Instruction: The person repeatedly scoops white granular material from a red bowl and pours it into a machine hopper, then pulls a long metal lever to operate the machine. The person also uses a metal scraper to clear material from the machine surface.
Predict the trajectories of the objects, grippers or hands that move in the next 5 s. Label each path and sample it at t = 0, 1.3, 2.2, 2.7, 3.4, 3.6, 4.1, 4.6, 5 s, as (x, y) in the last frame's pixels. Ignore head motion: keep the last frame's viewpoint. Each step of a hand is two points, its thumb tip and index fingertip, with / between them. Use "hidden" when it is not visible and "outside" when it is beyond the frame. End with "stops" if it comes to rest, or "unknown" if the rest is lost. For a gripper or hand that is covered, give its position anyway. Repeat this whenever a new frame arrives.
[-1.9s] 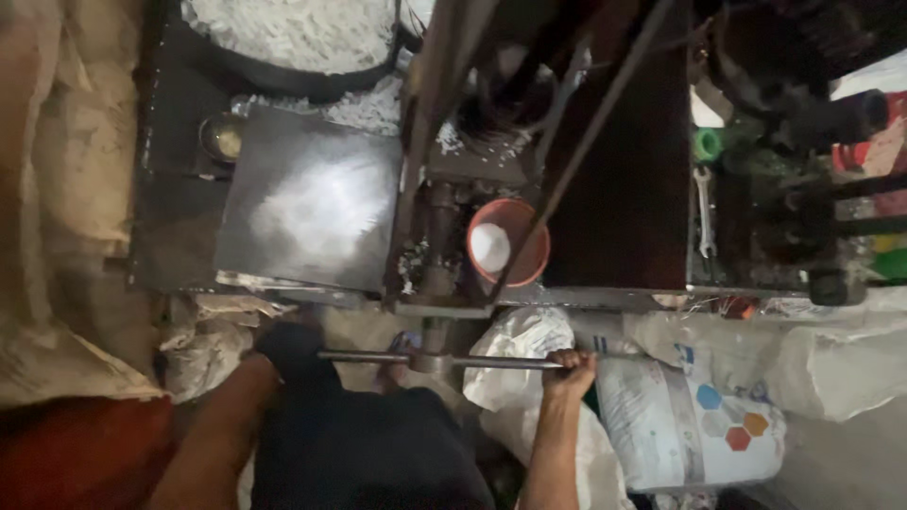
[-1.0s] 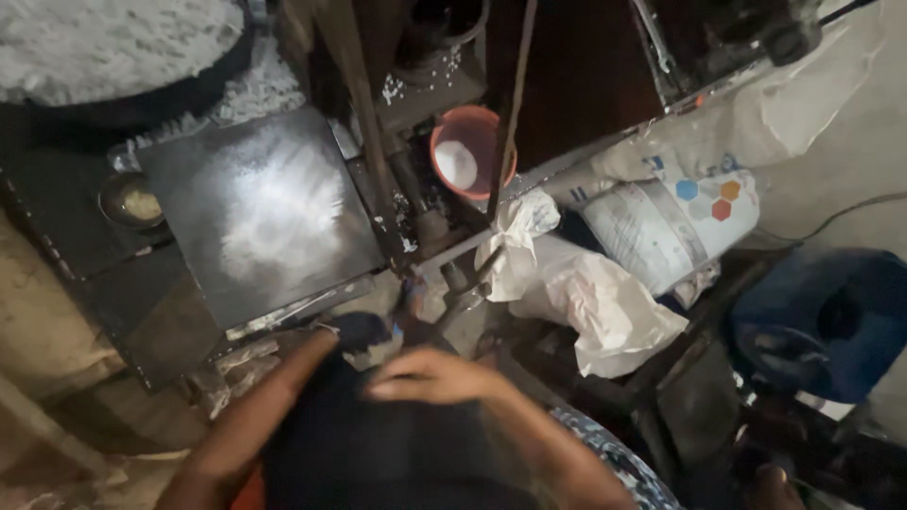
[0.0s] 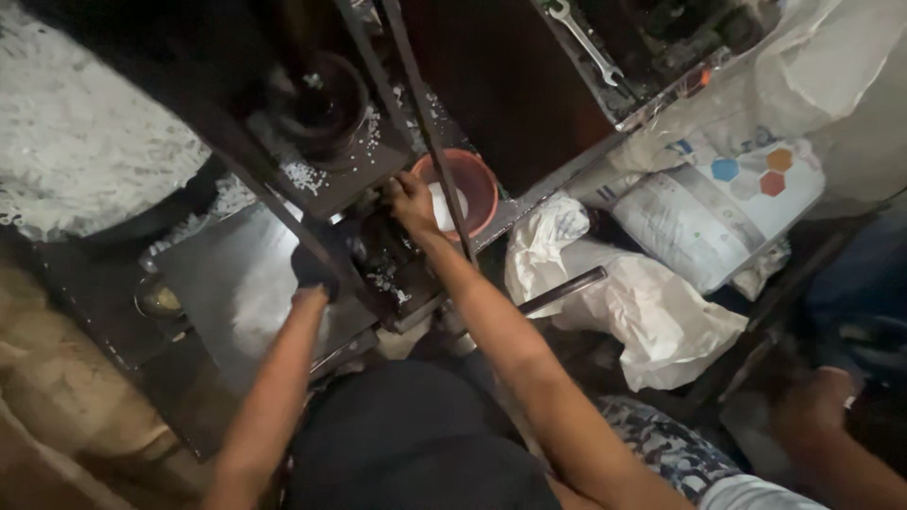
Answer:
flat steel mold half: hidden (288, 313) (286, 319) (272, 321) (263, 328) (264, 325) (299, 338) (311, 253) hidden
left hand: (348, 232)/(327, 226) (284, 334)/(238, 319) (282, 336)/(235, 318) (272, 330)/(222, 317) (242, 363)/(248, 358) (249, 374)/(252, 366) (316, 379)/(283, 348) (322, 255)/(307, 243) (338, 222)/(331, 215)
right hand: (390, 182)/(388, 179) (362, 198)/(368, 200) (363, 209)/(374, 203) (442, 180)/(451, 170) (300, 352)/(304, 316) (249, 353)/(270, 286) (290, 366)/(295, 298) (399, 271)/(402, 262) (403, 273)/(407, 265)

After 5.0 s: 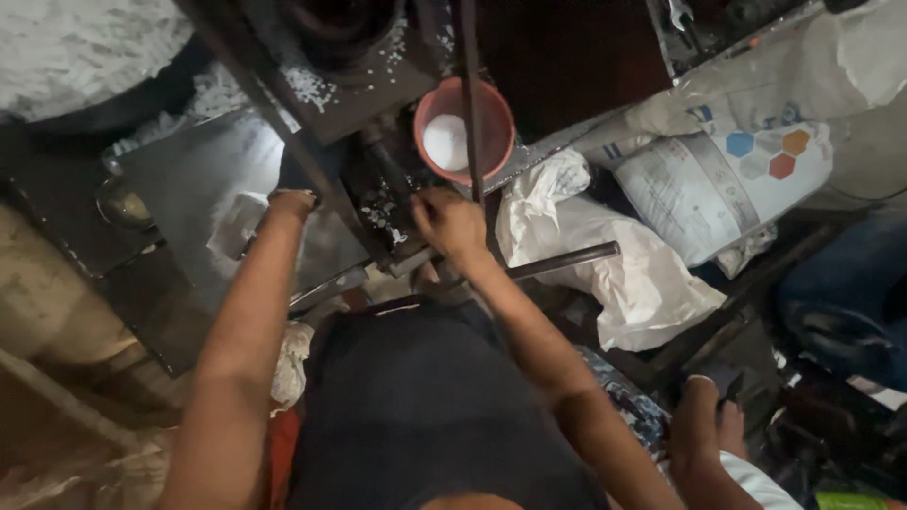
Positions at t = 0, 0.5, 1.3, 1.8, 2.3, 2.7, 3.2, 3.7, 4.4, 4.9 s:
steel mold half with pins: (241, 224) (235, 248) (235, 224) (284, 230) (248, 239) (247, 238) (247, 239) (230, 234) (226, 238) (222, 251)
small white molded plastic part: hidden hidden hidden hidden hidden (264, 241) (282, 247) (290, 219) (34, 8) hidden
left hand: (342, 137)/(334, 128) (270, 278)/(211, 215) (247, 274)/(218, 194) (307, 254)/(271, 193) (269, 269)/(233, 198) (222, 214)/(210, 199) (216, 217)/(202, 205) (193, 252)/(179, 231) (244, 290)/(174, 252) (237, 264)/(200, 251)
right hand: (414, 203)/(418, 196) (409, 198)/(412, 192) (404, 195)/(414, 197) (400, 197)/(409, 195) (372, 232)/(374, 224) (268, 249)/(275, 254) (295, 250)/(297, 255) (302, 221)/(299, 224) (25, 8)/(34, 17) (234, 237)/(189, 228)

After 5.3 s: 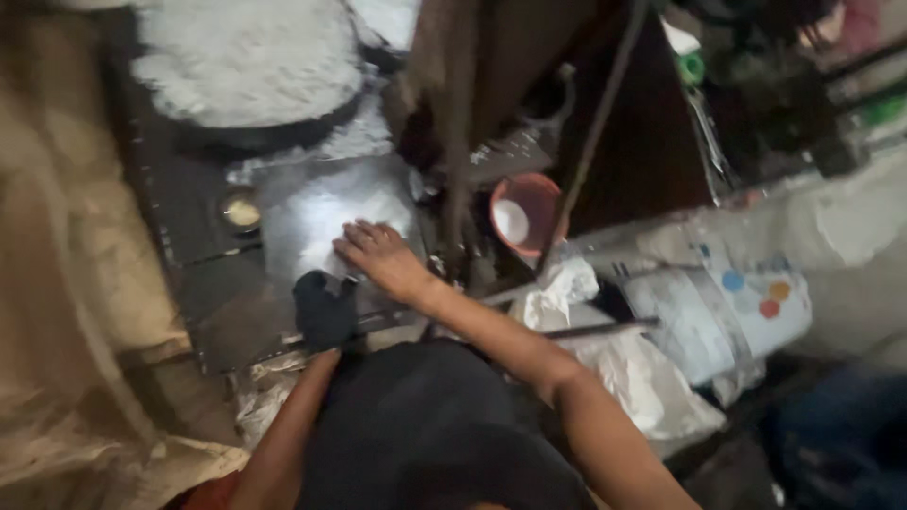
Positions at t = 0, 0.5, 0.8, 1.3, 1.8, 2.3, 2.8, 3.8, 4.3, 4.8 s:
steel mold half with pins: (344, 269) (363, 263) (363, 263) (363, 263) (363, 249) (384, 219) (412, 177) (419, 188) stops
flat steel mold half: hidden hidden hidden (400, 276) (381, 261) (398, 232) (423, 185) (418, 196) stops
left hand: (350, 281)/(322, 276) (440, 215)/(433, 202) (448, 212)/(436, 205) (401, 306)/(386, 283) (363, 264)/(346, 243) (392, 248)/(369, 210) (430, 192)/(400, 166) (375, 256)/(377, 249) (380, 368)/(380, 353) (402, 376)/(386, 371)
right hand: (367, 264)/(344, 243) (514, 265)/(517, 260) (512, 266)/(516, 262) (428, 299)/(430, 270) (378, 263)/(395, 242) (496, 260)/(497, 255) (501, 249)/(505, 247) (530, 313)/(535, 305) (509, 341)/(506, 330) (674, 318)/(652, 297)

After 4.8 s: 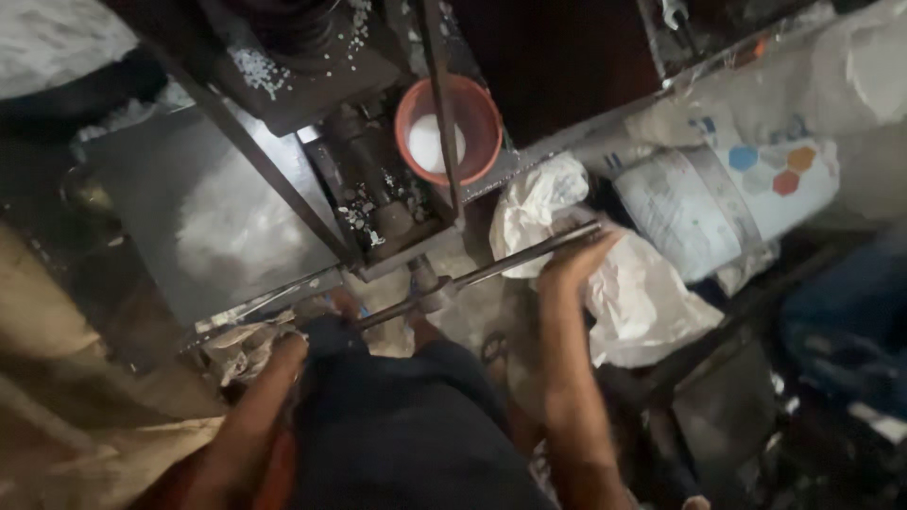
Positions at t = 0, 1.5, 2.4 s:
left hand: (338, 336)/(324, 332) (366, 203)/(370, 194) (358, 203)/(369, 205)
right hand: (619, 234)/(596, 212) outside outside

